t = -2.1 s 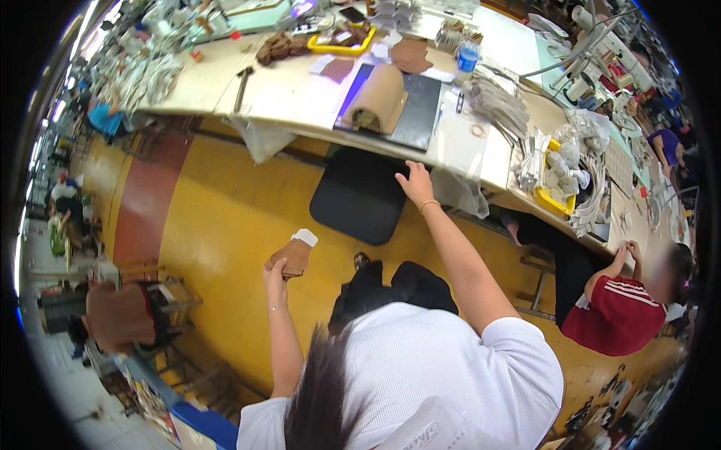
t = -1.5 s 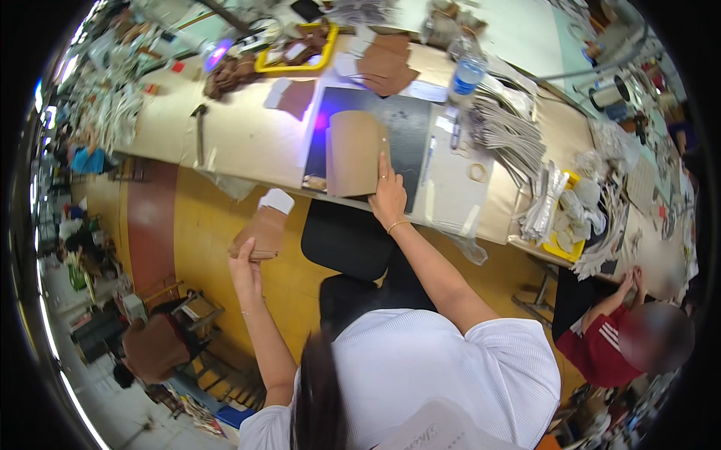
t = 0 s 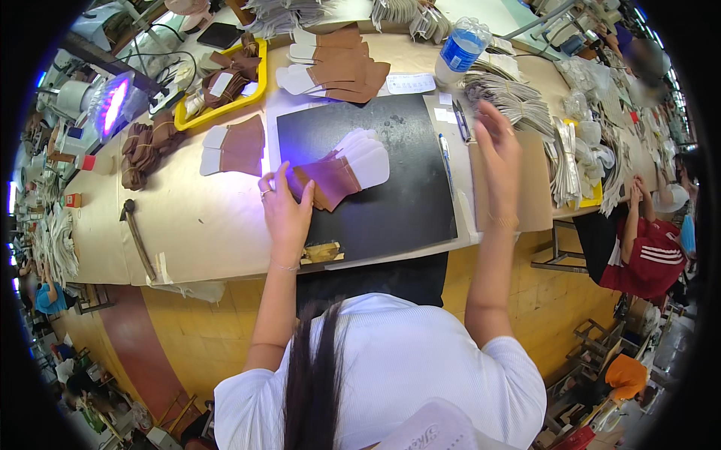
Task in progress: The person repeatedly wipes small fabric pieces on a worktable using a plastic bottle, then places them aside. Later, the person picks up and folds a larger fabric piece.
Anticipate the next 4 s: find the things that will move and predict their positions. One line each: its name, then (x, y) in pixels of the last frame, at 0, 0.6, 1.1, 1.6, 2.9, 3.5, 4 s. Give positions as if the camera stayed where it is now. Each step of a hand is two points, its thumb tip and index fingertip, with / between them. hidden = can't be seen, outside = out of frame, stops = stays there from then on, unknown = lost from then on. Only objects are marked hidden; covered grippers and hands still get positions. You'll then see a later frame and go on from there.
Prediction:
plastic bottle with blue label: (461, 52) (466, 49) (512, 54) (537, 107) (413, 203) (395, 214) (421, 158)
thick stack of brown and white fabric pieces: (341, 172) (327, 133) (328, 133) (318, 145) stops
thin stack of brown and white fabric pieces: hidden hidden hidden (300, 99) (359, 200) (363, 195) (365, 196)
left hand: (311, 184)/(282, 162) (335, 149)/(317, 115) (333, 138)/(312, 117) (316, 121)/(291, 101) (367, 230)/(364, 205) stops
right hand: (475, 126)/(483, 104) (439, 54)/(459, 57) (482, 42)/(507, 44) (509, 94)/(529, 91) (380, 225)/(395, 170) (385, 219)/(393, 175) (398, 174)/(411, 149)

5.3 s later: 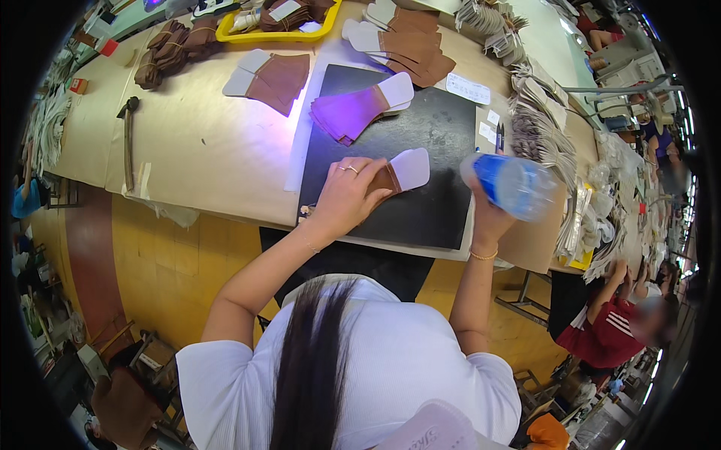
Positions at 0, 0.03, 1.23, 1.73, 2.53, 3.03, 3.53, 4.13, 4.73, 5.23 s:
plastic bottle with blue label: (507, 183) (517, 189) (528, 191) (437, 189) (432, 172) (485, 128) (513, 186) (528, 194) (526, 184) (464, 189)
brown fabric piece with white tip: (392, 174) (391, 176) (262, 86) stops
brown fabric piece with white tip: hidden hidden hidden hidden hidden hidden (394, 175) (362, 159) (242, 108) (242, 108)
left hand: (384, 187)/(384, 167) (385, 188)/(384, 167) (253, 90)/(232, 90) (382, 176)/(380, 160) (384, 180)/(385, 161) (385, 181)/(388, 162) (387, 183)/(387, 163) (360, 160)/(357, 137) (249, 115)/(190, 116) (386, 182)/(386, 160)
right hand: (463, 175)/(506, 155) (471, 176)/(514, 159) (495, 184)/(527, 172) (406, 192)/(427, 158) (409, 176)/(437, 148) (443, 142)/(467, 135) (470, 178)/(510, 160) (500, 186)/(524, 175) (496, 179)/(521, 165) (428, 186)/(456, 160)

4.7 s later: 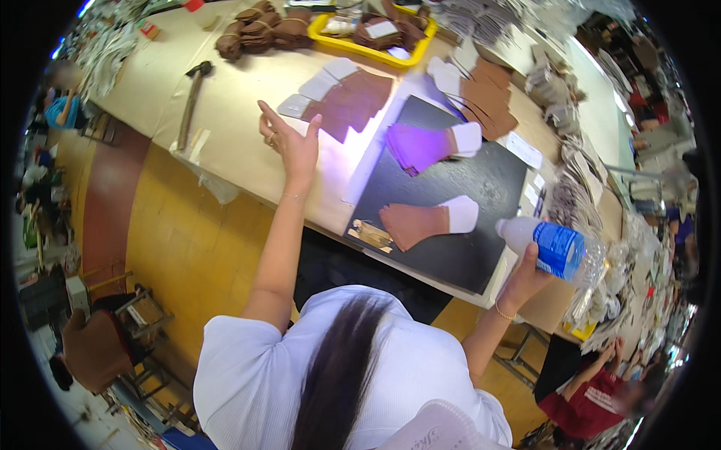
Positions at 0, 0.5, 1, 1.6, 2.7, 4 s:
plastic bottle with blue label: (553, 247) (499, 241) (527, 217) (491, 237) (554, 253) (468, 234)
brown fabric piece with white tip: hidden (441, 216) (446, 216) (448, 218) (398, 174) (321, 114)
left hand: (318, 121)/(262, 104) (430, 218)/(435, 198) (430, 220)/(435, 202) (432, 224)/(439, 203) (387, 174)/(391, 152) (428, 221)/(431, 204)
right hand: (529, 237)/(553, 229) (468, 231)/(498, 213) (485, 215)/(502, 207) (461, 229)/(491, 209) (536, 244)/(553, 238) (446, 228)/(478, 201)

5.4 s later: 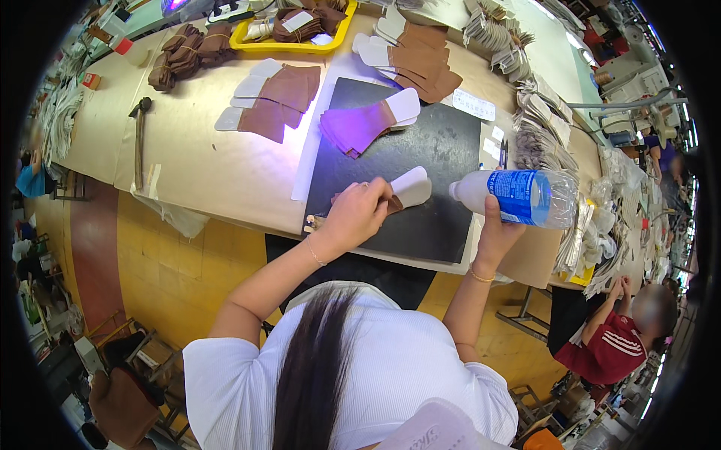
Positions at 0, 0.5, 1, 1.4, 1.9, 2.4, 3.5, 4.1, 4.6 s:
plastic bottle with blue label: (516, 197) (517, 198) (517, 193) (461, 197) (468, 196) (417, 186) (531, 226) (532, 228) (529, 219)
brown fabric piece with white tip: (394, 189) (287, 133) (245, 144) stops
brown fabric piece with white tip: hidden hidden hidden (389, 195) (390, 195) hidden (394, 193) (391, 194) (300, 81)
left hand: (383, 204)/(389, 191) (285, 138)/(252, 110) (243, 147)/(203, 138) (370, 195)/(368, 180) (379, 196)/(382, 182) (384, 201)/(383, 184) (390, 199)/(388, 181) (381, 199)/(386, 187) (294, 84)/(280, 72)
right hand: (489, 191)/(514, 177) (492, 194)/(511, 179) (491, 190)/(510, 175) (417, 210)/(449, 173) (428, 195)/(455, 170) (399, 190)/(421, 168) (481, 204)/(536, 190) (494, 214)/(539, 200) (494, 209)/(538, 194)

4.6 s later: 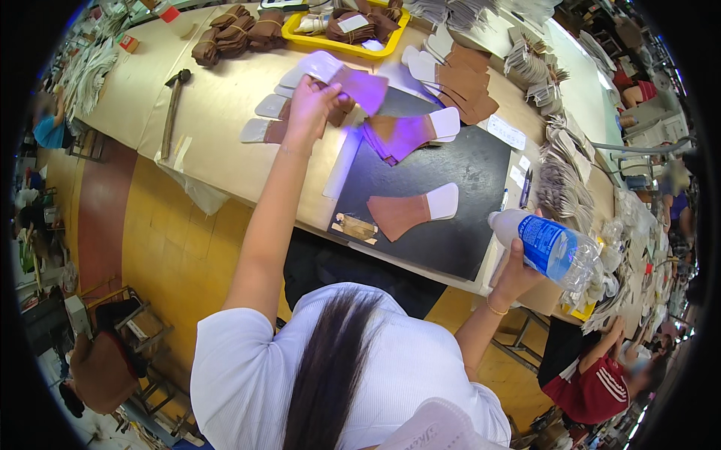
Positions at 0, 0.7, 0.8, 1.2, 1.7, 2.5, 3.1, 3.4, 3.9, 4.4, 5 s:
plastic bottle with blue label: (545, 246) (464, 218) (507, 197) (509, 185) (526, 190) (524, 233) (533, 228) (534, 227) (508, 221) (508, 219) (471, 199)
brown fabric piece with white tip: (346, 82) (343, 67) stops
brown fabric piece with white tip: hidden (416, 207) (421, 207) (422, 207) (419, 206) (423, 203) (377, 158) (319, 95) (306, 101) stops
left hand: (341, 83)/(327, 70) (412, 211)/(415, 193) (413, 211)/(417, 194) (413, 209)/(415, 194) (412, 208)/(415, 193) (418, 213)/(424, 199) (364, 164)/(362, 143) (311, 106)/(296, 91) (378, 181)/(380, 158) (409, 224)/(416, 206) (407, 222)/(414, 207)
right hand: (515, 233)/(555, 224) (450, 212)/(466, 195) (475, 203)/(492, 193) (472, 193)/(491, 184) (480, 196)/(504, 184) (490, 224)/(530, 212) (505, 222)/(532, 211) (504, 221)/(532, 208) (468, 220)/(506, 196) (460, 218)/(492, 193) (452, 201)/(473, 182)

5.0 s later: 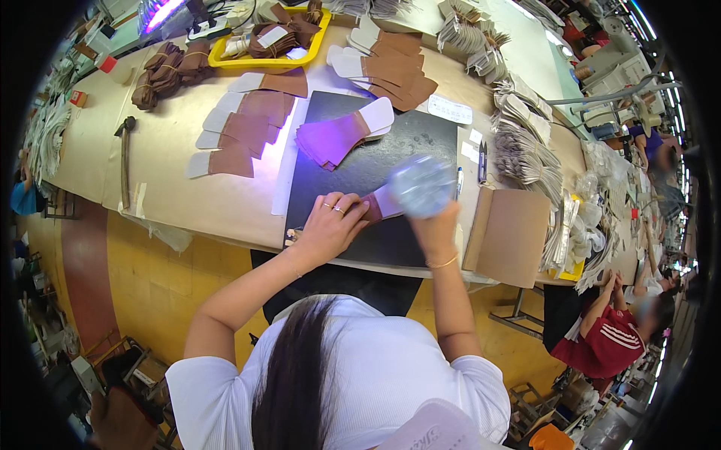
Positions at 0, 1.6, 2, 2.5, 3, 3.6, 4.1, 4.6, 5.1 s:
plastic bottle with blue label: (420, 187) (499, 197) (500, 199) (420, 215) (460, 177) (373, 176) (436, 155) (464, 175) (467, 168)
brown fabric piece with white tip: (370, 206) (283, 170) (232, 145) stops
brown fabric piece with white tip: hidden (369, 212) (369, 212) (369, 206) (371, 205) (360, 201) (351, 197) (351, 199) (304, 178)
left hand: (361, 223)/(365, 207) (279, 171)/(269, 151) (218, 154)/(179, 148) (363, 237)/(370, 223) (362, 235)/(371, 222) (364, 223)/(366, 217) (350, 201)/(351, 185) (346, 201)/(349, 195) (304, 187)/(312, 158)
right hand: (401, 193)/(418, 169) (470, 196)/(494, 180) (464, 196)/(492, 181) (408, 210)/(416, 195) (418, 195)/(440, 174) (375, 195)/(406, 155) (414, 181)/(469, 160) (433, 197)/(481, 178) (433, 194)/(476, 176)

